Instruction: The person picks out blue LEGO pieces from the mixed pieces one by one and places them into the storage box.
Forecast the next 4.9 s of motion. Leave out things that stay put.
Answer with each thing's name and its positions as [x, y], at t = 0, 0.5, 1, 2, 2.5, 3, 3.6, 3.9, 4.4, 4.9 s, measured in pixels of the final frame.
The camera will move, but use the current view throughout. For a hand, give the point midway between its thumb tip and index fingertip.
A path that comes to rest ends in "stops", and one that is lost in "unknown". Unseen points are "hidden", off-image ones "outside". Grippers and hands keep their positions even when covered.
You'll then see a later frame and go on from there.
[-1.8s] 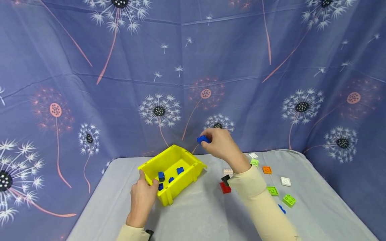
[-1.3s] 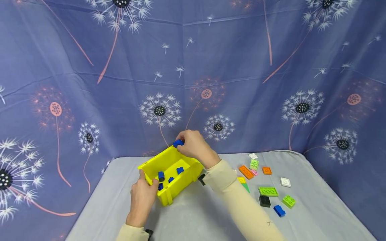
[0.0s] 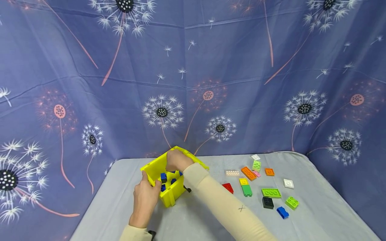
blue square LEGO brick: [170, 167] [171, 176] stops
right hand: [172, 169] [175, 168] [179, 163] [198, 155] [222, 159] [245, 171] [268, 190] [280, 197] [283, 211] [285, 213]

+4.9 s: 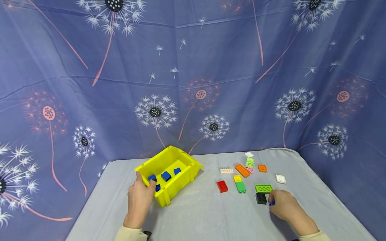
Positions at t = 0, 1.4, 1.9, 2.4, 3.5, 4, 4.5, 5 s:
narrow blue LEGO brick: [272, 204] [269, 181] [252, 164] [223, 153] [157, 155] [159, 168] [161, 180] [161, 180]
right hand: [277, 208] [272, 186] [254, 168] [224, 156] [160, 158] [160, 168] [163, 170] unknown

